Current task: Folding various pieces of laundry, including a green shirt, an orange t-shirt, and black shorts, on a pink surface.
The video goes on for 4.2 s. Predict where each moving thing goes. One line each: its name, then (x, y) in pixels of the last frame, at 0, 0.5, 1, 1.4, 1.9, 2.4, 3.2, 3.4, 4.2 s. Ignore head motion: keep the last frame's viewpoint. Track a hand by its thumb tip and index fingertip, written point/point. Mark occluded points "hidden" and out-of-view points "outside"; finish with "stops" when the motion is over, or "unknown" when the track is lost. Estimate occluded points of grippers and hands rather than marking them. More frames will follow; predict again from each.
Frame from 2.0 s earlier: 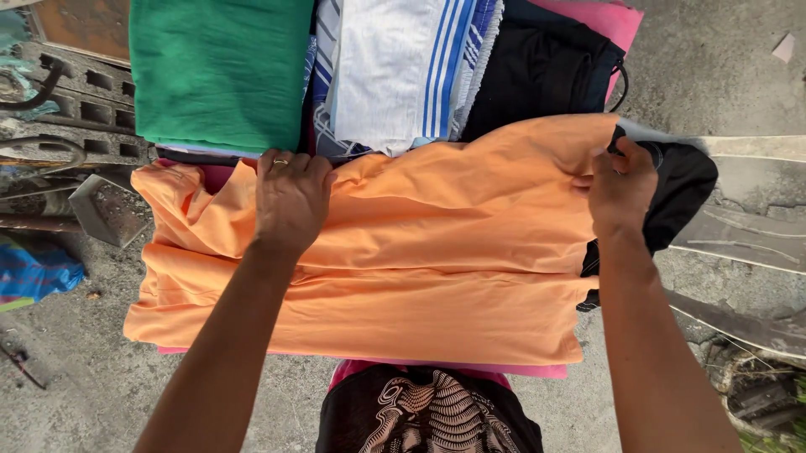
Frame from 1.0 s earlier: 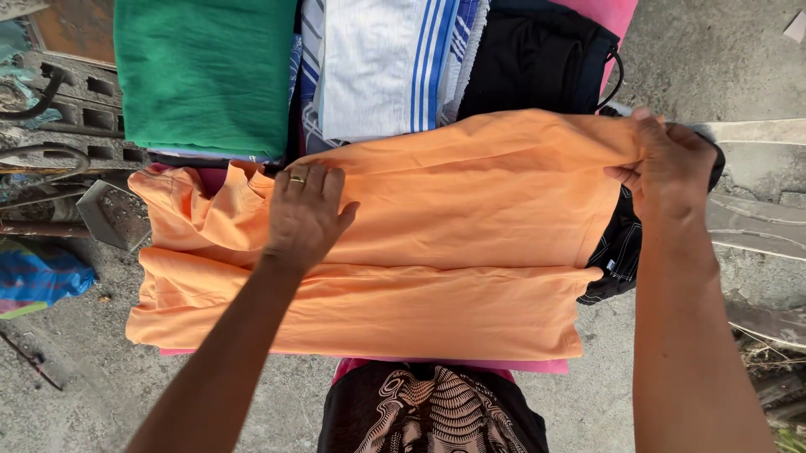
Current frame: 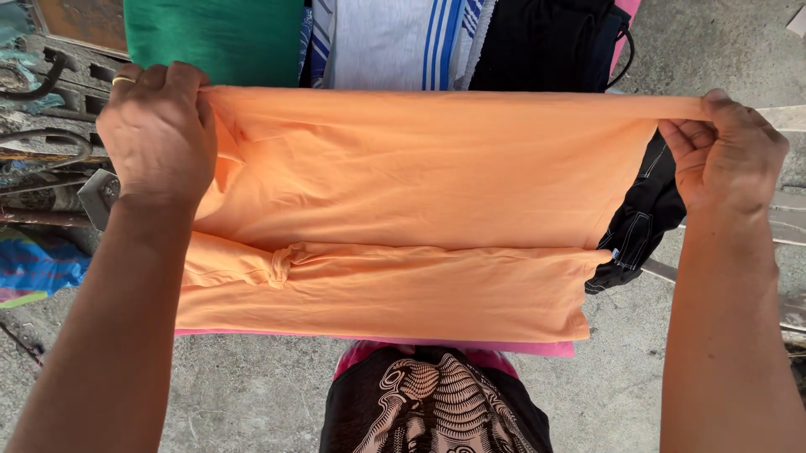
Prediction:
orange t-shirt: (397, 211) (392, 258) (392, 266) (377, 271) (361, 271) (359, 265) (355, 272) (354, 272) (312, 267)
left hand: (192, 99)/(192, 96) (230, 273)/(227, 273) (247, 312)/(248, 306) (274, 323)/(274, 314) (157, 250)/(160, 242) (155, 201)/(163, 210) (199, 310)/(180, 301) (149, 262)/(153, 268) (82, 240)/(88, 223)
right hand: (719, 97)/(713, 101) (657, 280)/(651, 277) (640, 315)/(653, 309) (581, 309)/(605, 305) (323, 272)/(318, 254) (293, 271)/(299, 236) (305, 267)/(310, 237) (304, 248)/(307, 225) (321, 209)/(327, 198)

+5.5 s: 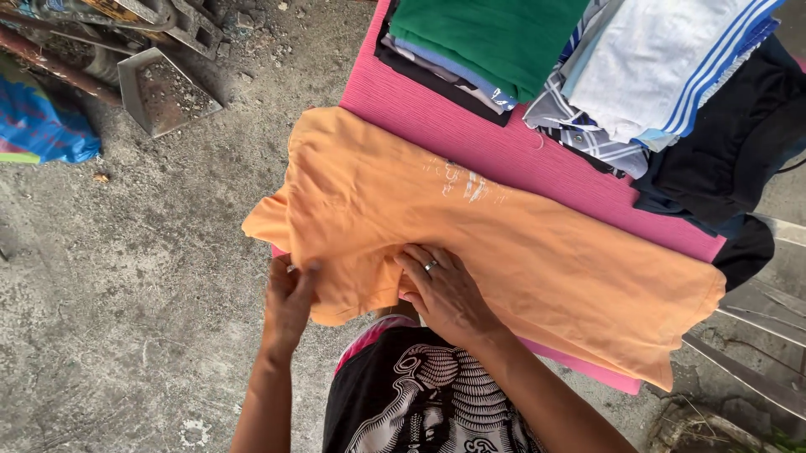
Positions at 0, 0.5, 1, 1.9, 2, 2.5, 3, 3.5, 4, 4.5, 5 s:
orange t-shirt: (472, 245) (483, 251) (481, 249) (482, 253) (483, 253) (490, 256) (495, 255) (497, 256) (499, 255) (491, 246) (488, 235)
left hand: (317, 267)/(312, 263) (324, 240)/(295, 208) (371, 210)/(363, 191) (284, 253)/(279, 245) (274, 277)/(272, 277) (285, 325)/(315, 297) (304, 316)/(310, 266) (324, 193)/(323, 188) (308, 196)/(296, 202) (295, 147)/(288, 165) (275, 129)/(265, 101)
right hand: (405, 296)/(401, 255) (401, 282)/(411, 244) (368, 297)/(376, 259) (430, 277)/(447, 218) (432, 290)/(437, 236) (416, 315)/(413, 278) (430, 286)/(420, 255) (448, 221)/(452, 238) (441, 219)/(445, 234) (459, 229)/(493, 185) (451, 239)/(495, 179)

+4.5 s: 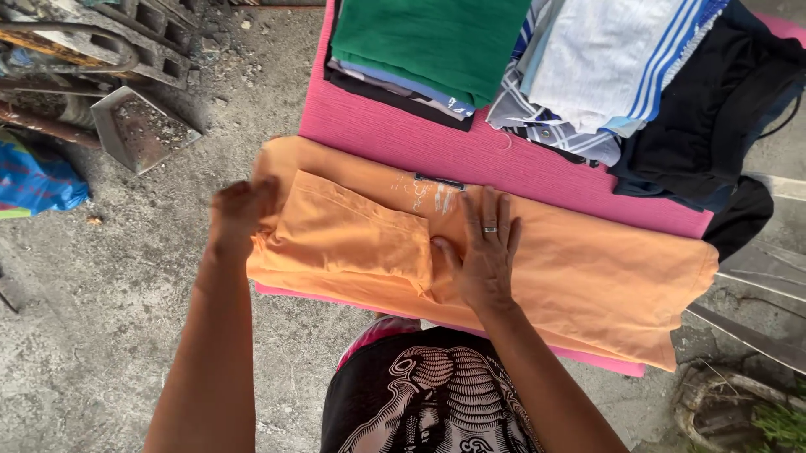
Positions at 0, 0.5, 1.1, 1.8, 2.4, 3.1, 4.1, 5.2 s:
orange t-shirt: (472, 254) (466, 246) (463, 250) (489, 256) (478, 256) (475, 254) (475, 247) (504, 262)
left hand: (264, 178)/(261, 197) (235, 169)/(222, 141) (394, 222)/(391, 189) (455, 251)/(444, 205) (512, 317)/(519, 304) (510, 321)/(513, 314) (636, 348)/(653, 288) (617, 275)/(599, 225)
right hand: (437, 242)/(463, 195) (431, 251)/(466, 187) (492, 260)/(530, 228) (650, 323)/(692, 321) (633, 338)/(634, 343) (629, 341)/(619, 346) (628, 319)/(621, 321) (698, 339)/(686, 309)

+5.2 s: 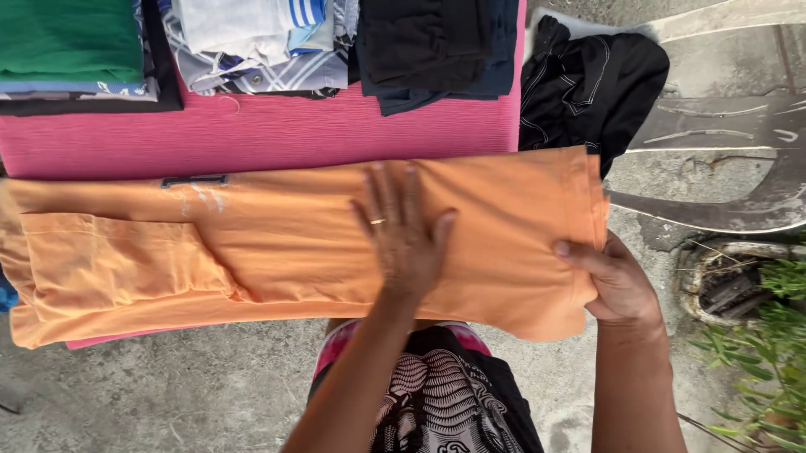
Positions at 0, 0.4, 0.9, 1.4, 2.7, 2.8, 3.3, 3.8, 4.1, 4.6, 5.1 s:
orange t-shirt: (321, 242) (321, 243) (239, 254) (251, 249) (242, 269) (243, 268) (299, 241) (322, 230) (330, 223) stops
left hand: (453, 209)/(405, 164) (471, 245)/(417, 193) (240, 248)/(295, 228) (295, 257)/(282, 234) (80, 325)/(118, 287) (75, 307)/(99, 278) (122, 302)/(96, 285) (122, 270)/(113, 268) (134, 172)/(140, 186) (139, 179)/(97, 173) (230, 193)/(174, 140)
right hand: (561, 248)/(553, 217) (575, 248)/(568, 223) (283, 292)/(308, 228) (432, 179)/(441, 175) (410, 262)/(407, 226) (398, 260)/(394, 216) (527, 237)/(521, 190) (393, 243)/(414, 189) (320, 264)/(321, 200) (327, 250)/(342, 188) (348, 221)/(366, 165)

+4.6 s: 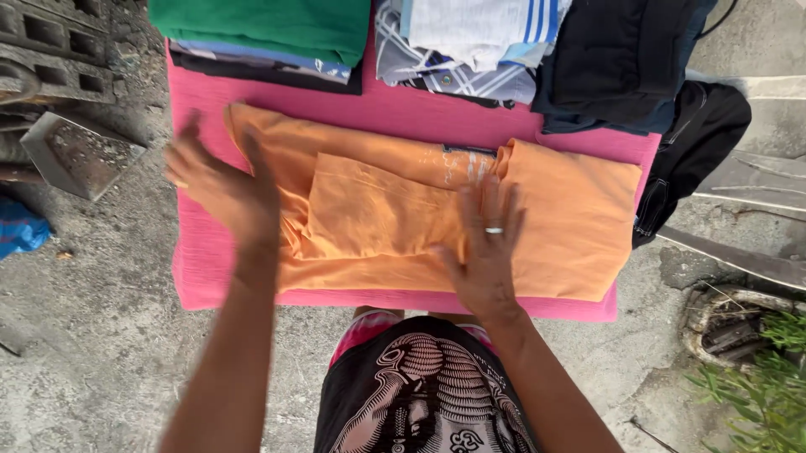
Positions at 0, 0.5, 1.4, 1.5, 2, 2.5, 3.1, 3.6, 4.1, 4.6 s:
orange t-shirt: (441, 214) (441, 214) (441, 214) (441, 214) (422, 225) (425, 227) (457, 230) (573, 242) (547, 230) (540, 228)
left hand: (265, 145)/(227, 131) (355, 175)/(313, 113) (467, 242)/(451, 194) (376, 228)/(339, 202) (263, 278)/(232, 258) (283, 231)/(294, 211) (409, 260)/(373, 227) (605, 274)/(605, 206) (565, 258)/(561, 198) (495, 174)/(490, 153)
right hand: (433, 245)/(467, 190) (451, 221)/(489, 172) (570, 236)/(590, 215) (515, 243)/(521, 224) (294, 316)/(308, 234) (296, 271)/(292, 231) (547, 207)/(514, 169) (620, 213)/(576, 191) (670, 213)/(605, 192) (636, 192)/(625, 198)

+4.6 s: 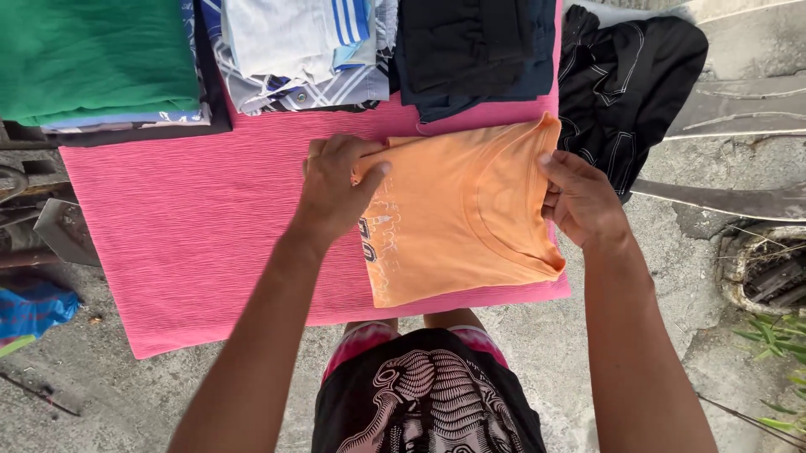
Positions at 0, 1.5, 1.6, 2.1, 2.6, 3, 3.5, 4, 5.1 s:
orange t-shirt: (453, 214) (463, 208) (462, 206) (443, 229) (320, 199) (326, 204) (338, 228) (331, 230) (334, 221)
left hand: (384, 172)/(375, 153) (445, 161)/(428, 124) (444, 163)/(425, 125) (391, 219)/(400, 181) (261, 262)/(238, 244) (274, 306)/(268, 301) (292, 330)/(288, 328) (225, 197)/(217, 185) (263, 199)/(244, 219)
right hand: (549, 155)/(541, 164) (524, 271)/(522, 273) (509, 268)/(502, 273) (488, 261)/(493, 244) (408, 191)/(420, 178) (412, 272)/(418, 274) (426, 290)/(430, 293) (405, 147)/(415, 139) (395, 147)/(422, 165)

